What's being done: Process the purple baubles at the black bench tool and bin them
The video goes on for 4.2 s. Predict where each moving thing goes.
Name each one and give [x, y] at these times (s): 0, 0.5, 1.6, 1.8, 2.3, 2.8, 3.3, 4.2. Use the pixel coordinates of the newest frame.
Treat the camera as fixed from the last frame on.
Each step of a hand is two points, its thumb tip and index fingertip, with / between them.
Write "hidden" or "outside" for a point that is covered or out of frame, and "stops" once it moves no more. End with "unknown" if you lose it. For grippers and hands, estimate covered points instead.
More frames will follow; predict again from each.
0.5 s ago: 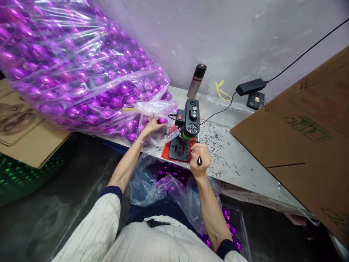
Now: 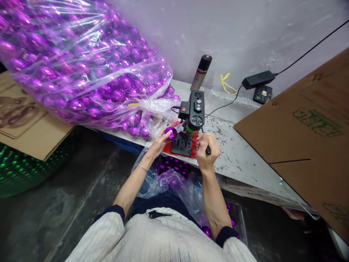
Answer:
purple bauble: [171, 134] [180, 139] [184, 141] [184, 141] [184, 142] hidden hidden hidden
purple bauble: hidden hidden hidden hidden hidden hidden [151, 115] [172, 136]
black bench tool lever: [208, 150] [210, 148] [200, 157] [199, 158] [208, 152] [204, 154] [202, 154] [211, 147]
left hand: [170, 131]/[169, 127] [184, 142]/[179, 132] [188, 147]/[184, 134] [188, 147]/[183, 134] [187, 149]/[183, 136] [161, 120]/[160, 119] [152, 118]/[152, 112] [169, 133]/[172, 132]
right hand: [204, 137]/[197, 145] [204, 134]/[199, 143] [196, 148]/[191, 150] [196, 149]/[191, 150] [203, 140]/[197, 146] [200, 143]/[194, 149] [199, 143]/[193, 149] [204, 133]/[200, 142]

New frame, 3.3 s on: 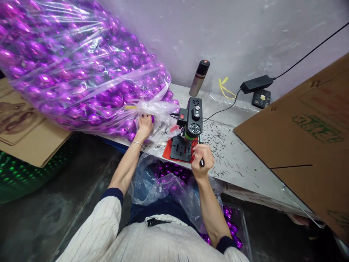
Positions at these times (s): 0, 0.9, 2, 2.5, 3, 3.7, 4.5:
purple bauble: [151, 119] [171, 142] [183, 146] [184, 146] [184, 147] [183, 146] hidden
black bench tool lever: [202, 162] [210, 155] [208, 158] [199, 164] [199, 165] [197, 165] [201, 163]
left hand: [152, 123]/[151, 117] [168, 138]/[172, 137] [186, 152]/[182, 139] [186, 153]/[181, 140] [186, 153]/[182, 140] [186, 153]/[182, 140] [160, 133]/[164, 129]
right hand: [198, 150]/[192, 156] [203, 140]/[199, 149] [202, 145]/[196, 151] [195, 155]/[191, 157] [195, 155]/[191, 158] [195, 155]/[190, 159] [197, 152]/[192, 158]

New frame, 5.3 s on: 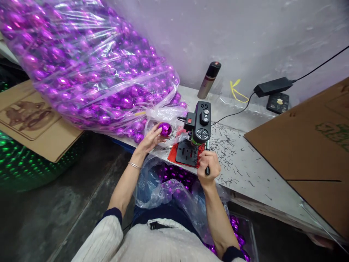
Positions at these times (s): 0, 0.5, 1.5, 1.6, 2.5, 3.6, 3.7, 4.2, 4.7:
purple bauble: [165, 130] [178, 144] [190, 150] [190, 150] [190, 149] hidden hidden hidden hidden
black bench tool lever: [208, 170] [217, 165] [206, 170] [206, 171] [204, 170] [209, 168] stops
left hand: [163, 128]/[164, 124] [182, 146]/[178, 139] [193, 157]/[188, 143] unknown
right hand: [204, 157]/[198, 163] [211, 151]/[204, 157] [202, 159]/[197, 161] [202, 161]/[197, 162] [201, 161]/[196, 164] [206, 156]/[199, 162] stops

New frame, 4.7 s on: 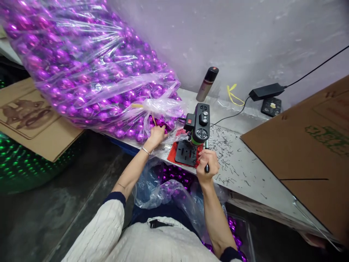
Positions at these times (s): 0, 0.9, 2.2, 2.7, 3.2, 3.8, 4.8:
purple bauble: [163, 129] [182, 147] [187, 149] [188, 150] [189, 150] [189, 151] hidden
black bench tool lever: [207, 167] [216, 161] [212, 165] [211, 167] [205, 169] [204, 170] [210, 166]
left hand: [166, 135]/[164, 127] [186, 154]/[180, 141] [190, 156]/[186, 142] [191, 157]/[187, 143] [191, 157]/[188, 143] [191, 157]/[188, 143] [183, 177]/[183, 161]
right hand: [204, 156]/[198, 161] [210, 147]/[204, 154] [207, 153]/[201, 158] [205, 153]/[200, 158] [202, 158]/[197, 161] [202, 160]/[196, 162] [207, 153]/[201, 160]

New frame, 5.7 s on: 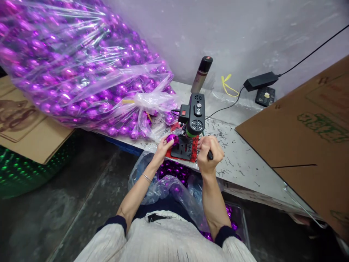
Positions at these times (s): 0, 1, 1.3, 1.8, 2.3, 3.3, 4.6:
purple bauble: [172, 140] [185, 144] [185, 144] [185, 144] [182, 160] hidden hidden
purple bauble: [170, 119] [170, 119] [170, 119] [170, 119] [168, 124] [165, 132] [185, 144]
black bench tool lever: [210, 154] [201, 162] [200, 163] [198, 163] [207, 157] [204, 160] [207, 158]
left hand: [173, 139]/[172, 135] [188, 150]/[183, 138] [188, 151]/[183, 138] [187, 150]/[184, 138] [184, 168]/[182, 153] [167, 132]/[165, 125] [186, 150]/[182, 138]
right hand: [205, 141]/[198, 150] [198, 151]/[193, 154] [196, 153]/[192, 155] [195, 155]/[191, 157] [203, 144]/[197, 152] [200, 148]/[194, 154] [201, 145]/[195, 149]

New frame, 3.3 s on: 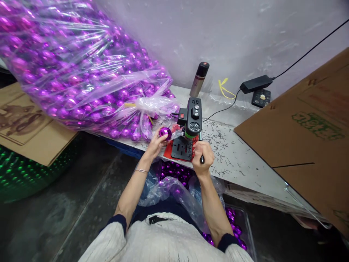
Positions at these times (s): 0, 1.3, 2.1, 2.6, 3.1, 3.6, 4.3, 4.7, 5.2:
purple bauble: [165, 134] [185, 145] [185, 145] [184, 145] hidden hidden hidden hidden hidden
left hand: [167, 134]/[165, 127] [186, 151]/[181, 139] [186, 151]/[181, 140] [187, 152]/[182, 140] [169, 144]/[171, 136] [161, 117]/[159, 117] [181, 145]/[175, 137] [187, 151]/[183, 139] [187, 151]/[183, 138]
right hand: [199, 147]/[193, 153] [199, 145]/[193, 148] [195, 154]/[191, 156] [201, 146]/[195, 152] [198, 149]/[193, 154] [198, 149]/[192, 154] [199, 146]/[194, 152] [199, 146]/[193, 151] [195, 152]/[191, 155]

